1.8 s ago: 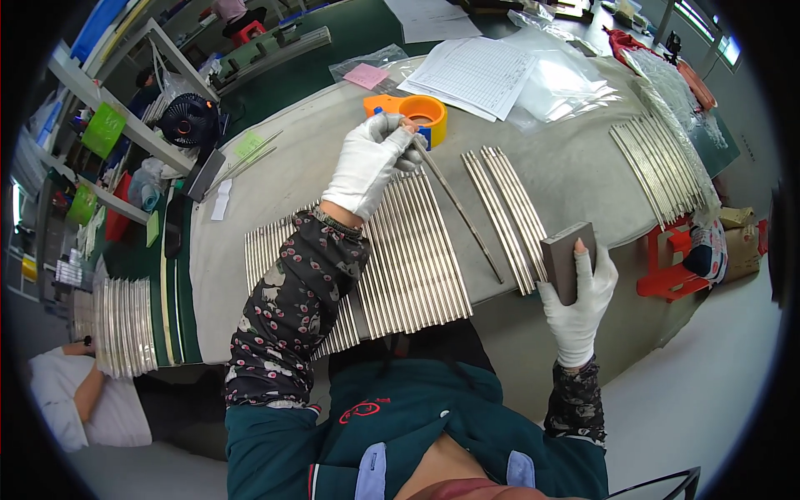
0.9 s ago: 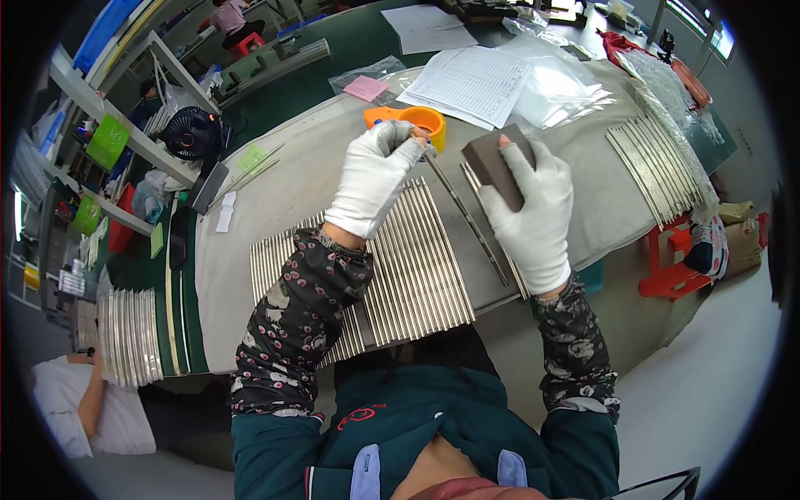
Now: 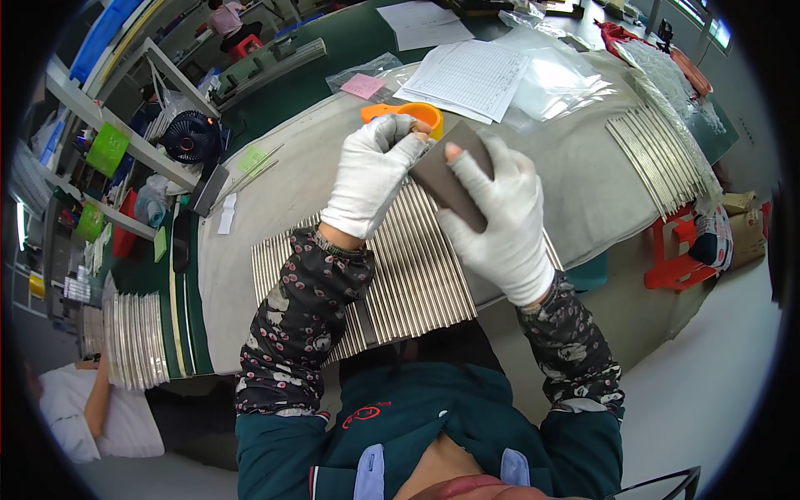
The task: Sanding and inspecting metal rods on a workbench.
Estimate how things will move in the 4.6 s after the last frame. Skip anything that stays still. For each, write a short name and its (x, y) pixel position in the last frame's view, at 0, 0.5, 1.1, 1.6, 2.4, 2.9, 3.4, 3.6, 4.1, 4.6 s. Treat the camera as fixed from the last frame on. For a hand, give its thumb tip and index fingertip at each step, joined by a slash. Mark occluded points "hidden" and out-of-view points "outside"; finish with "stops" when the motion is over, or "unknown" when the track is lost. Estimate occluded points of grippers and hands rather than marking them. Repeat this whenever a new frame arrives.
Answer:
dark sanding block: (455, 175) (462, 203) (493, 166) (486, 182) (596, 230) (615, 266) (597, 242) (595, 203) (588, 201) (588, 200)
metal rod: (446, 175) (435, 158) (467, 207) (456, 194) (477, 219) (490, 224) (489, 223) hidden hidden hidden
batch of metal rods: (551, 254) (551, 254) (551, 254) (551, 254) (551, 254) (551, 254) (514, 218) (516, 219) (521, 219) (521, 212)
left hand: (421, 135)/(424, 133) (422, 130)/(423, 131) (422, 130)/(421, 130) (415, 128)/(416, 133) (425, 138)/(424, 141) (489, 236)/(479, 188) (510, 295)/(493, 227) (513, 301)/(499, 230) (524, 298)/(511, 227) (554, 306)/(552, 244)
right hand: (460, 204)/(466, 146) (473, 218)/(484, 164) (481, 202)/(489, 148) (477, 222)/(477, 174) (583, 248)/(601, 205) (601, 284)/(623, 245) (584, 258)/(602, 219) (581, 219)/(596, 185) (576, 212)/(591, 184) (577, 213)/(592, 184)

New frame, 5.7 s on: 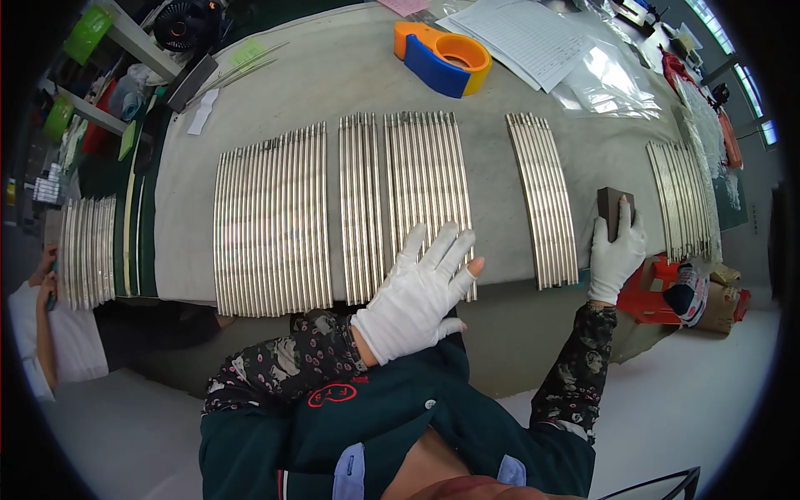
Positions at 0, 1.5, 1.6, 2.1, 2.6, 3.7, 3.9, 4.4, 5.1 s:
dark sanding block: (615, 212) (613, 212) (613, 212) (612, 212) (612, 212) (520, 269) (520, 270) (519, 271) (512, 248)
metal rod: hidden hidden hidden hidden (498, 209) (498, 209) (504, 217) (506, 212) (564, 236)
batch of metal rods: (429, 200) (451, 204) (453, 204) (453, 204) (452, 204) (464, 228) stops
left hand: (460, 327)/(477, 261) (460, 356)/(497, 306) (461, 356)/(500, 305) (457, 357)/(497, 307) (466, 347)/(496, 285) (476, 144)/(468, 116) (478, 142)/(462, 112) (480, 141)/(459, 107) (491, 120)/(483, 87)
right hand: (601, 220)/(624, 198) (602, 219)/(622, 197) (602, 219)/(622, 197) (602, 219)/(623, 197) (601, 219)/(623, 197) (495, 300)/(524, 249) (494, 303)/(523, 249) (491, 299)/(525, 251) (479, 276)/(525, 227)

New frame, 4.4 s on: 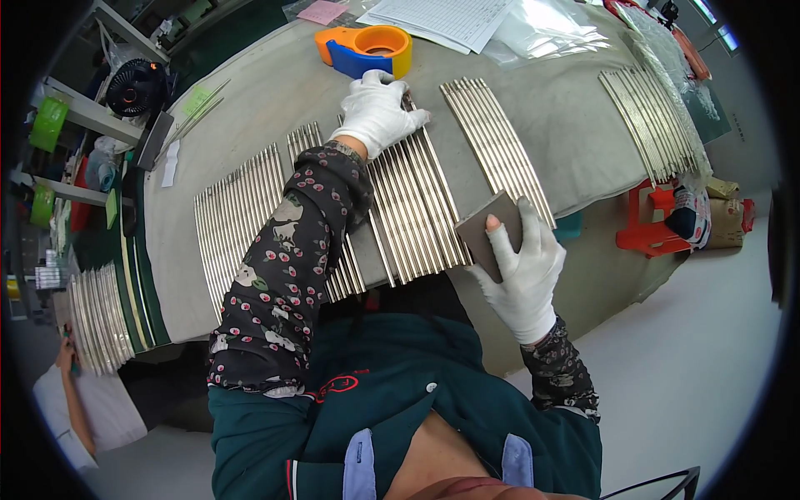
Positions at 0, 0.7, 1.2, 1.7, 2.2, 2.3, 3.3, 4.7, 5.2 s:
dark sanding block: (492, 234) (473, 212) (478, 192) (487, 189) (461, 175) (508, 157) (619, 230) (569, 223) (504, 229)
metal rod: (444, 177) (454, 173) (444, 165) (447, 163) (436, 147) (450, 178) (464, 180) (478, 169) hidden
batch of metal rods: (415, 200) (415, 200) (415, 200) (415, 200) (415, 200) (415, 200) (415, 200) (398, 182) (395, 182)
left hand: (426, 119)/(399, 93) (421, 96)/(408, 68) (415, 97)/(407, 71) (418, 98)/(405, 73) (413, 104)/(402, 76) (417, 104)/(405, 77) (428, 98)/(412, 65) (463, 311)/(478, 244) (437, 307)/(452, 241)
right hand: (476, 268)/(489, 212) (451, 248)/(476, 188) (462, 220)/(481, 171) (472, 216)/(488, 166) (453, 203)/(467, 149) (476, 186)/(495, 137) (589, 242)/(631, 203) (548, 247)/(579, 195) (491, 262)/(506, 199)

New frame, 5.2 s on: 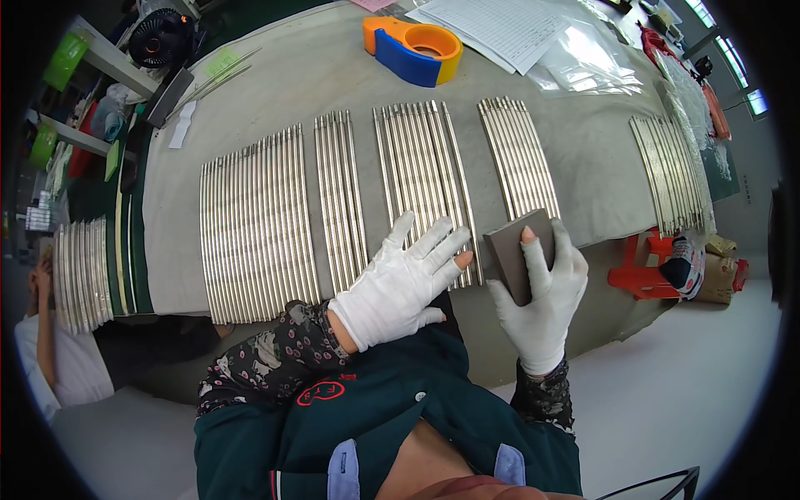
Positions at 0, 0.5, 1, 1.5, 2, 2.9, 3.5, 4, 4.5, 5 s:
dark sanding block: (520, 254) (530, 245) (504, 255) (495, 251) (503, 258) (508, 174) (485, 182) (487, 199) (487, 212) (607, 181)
metal rod: (466, 191) (491, 179) stops
metal rod: hidden (455, 194) (455, 194) (454, 195) (460, 180) (457, 184) (452, 146) (457, 161) (460, 173) (467, 191)
batch of metal rods: (420, 187) (422, 182) (423, 204) stops
left hand: (438, 319)/(465, 257) (425, 284)/(452, 218) (432, 131)/(428, 108) (436, 124)/(423, 100) (439, 87)/(430, 75) (429, 88)/(430, 80) (438, 91)/(439, 80) (441, 91)/(440, 81) (445, 91)/(441, 84) (447, 102)/(439, 94)
right hand: (499, 284)/(530, 226) (507, 277)/(538, 217) (479, 296)/(508, 234) (470, 290)/(499, 228) (473, 282)/(510, 235) (488, 200)/(513, 155) (469, 208)/(493, 155) (472, 224)/(493, 174) (473, 239)/(491, 188) (586, 188)/(613, 165)

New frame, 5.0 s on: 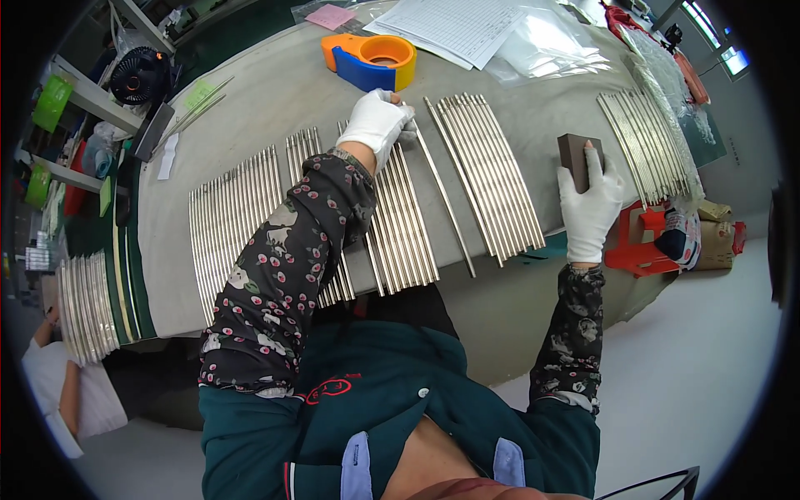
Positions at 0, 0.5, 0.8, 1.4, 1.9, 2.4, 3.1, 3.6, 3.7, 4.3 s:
dark sanding block: (581, 161) (573, 163) (575, 163) (576, 163) (576, 164) (579, 162) (580, 164) (576, 157) (572, 159) (558, 169)
metal rod: (444, 191) (462, 183) (465, 179) (465, 179) (465, 179) (465, 179) (465, 179) (465, 179) (465, 179) hidden
batch of metal rods: (495, 174) (495, 174) (495, 174) (495, 174) (495, 174) (495, 174) (495, 174) (495, 174) (495, 174) (476, 163)
batch of metal rods: (396, 210) (396, 210) (384, 193) (406, 192) (409, 191) (417, 195) (414, 192) (409, 191) (414, 190) (419, 189)
narrow batch of metal rods: (302, 151) (302, 151) (302, 151) (302, 151) (302, 151) (327, 212) (361, 205) (357, 203) (362, 203) (365, 202)
left hand: (413, 107)/(405, 101) (479, 314)/(496, 247) (454, 327)/(463, 251) (475, 319)/(489, 257) (479, 344)/(514, 281) (402, 331)/(402, 245) (436, 333)/(459, 272) (426, 331)/(450, 275) (432, 325)/(454, 271) (442, 318)/(463, 266)
right hand: (562, 172)/(586, 145) (558, 175)/(580, 149) (563, 173)/(584, 150) (565, 173)/(585, 149) (566, 173)/(586, 149) (568, 171)/(589, 148) (570, 173)/(591, 149) (570, 166)/(590, 143) (566, 167)/(591, 139) (467, 223)/(482, 165)

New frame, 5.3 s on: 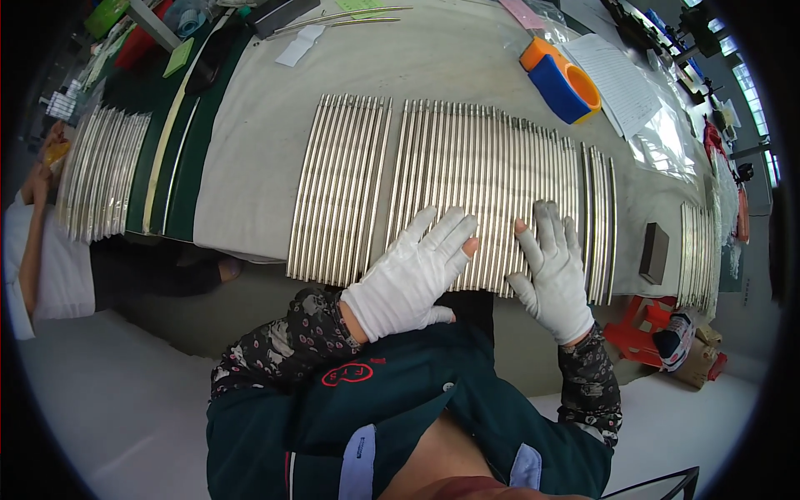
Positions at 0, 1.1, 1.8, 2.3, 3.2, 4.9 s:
batch of metal rods: (584, 222) (584, 224) (587, 224) (592, 216) (569, 211) hidden
batch of metal rods: (541, 205) (549, 212) (533, 213) (542, 207) (519, 208) hidden
narrow batch of metal rods: (510, 200) (520, 206) (491, 202) (483, 197) (473, 201) hidden
wide batch of metal rods: (402, 191) (418, 195) (380, 190) (380, 187) (371, 190) hidden
left hand: (449, 317)/(467, 241) (448, 302)/(478, 227) (335, 263)/(348, 197) (359, 267)/(361, 190) (392, 283)/(400, 199) (323, 169)/(324, 146)
right hand: (505, 279)/(518, 220) (521, 264)/(549, 207) (381, 267)/(384, 197) (593, 248)/(617, 219) (546, 252)/(578, 205) (515, 234)/(536, 222)

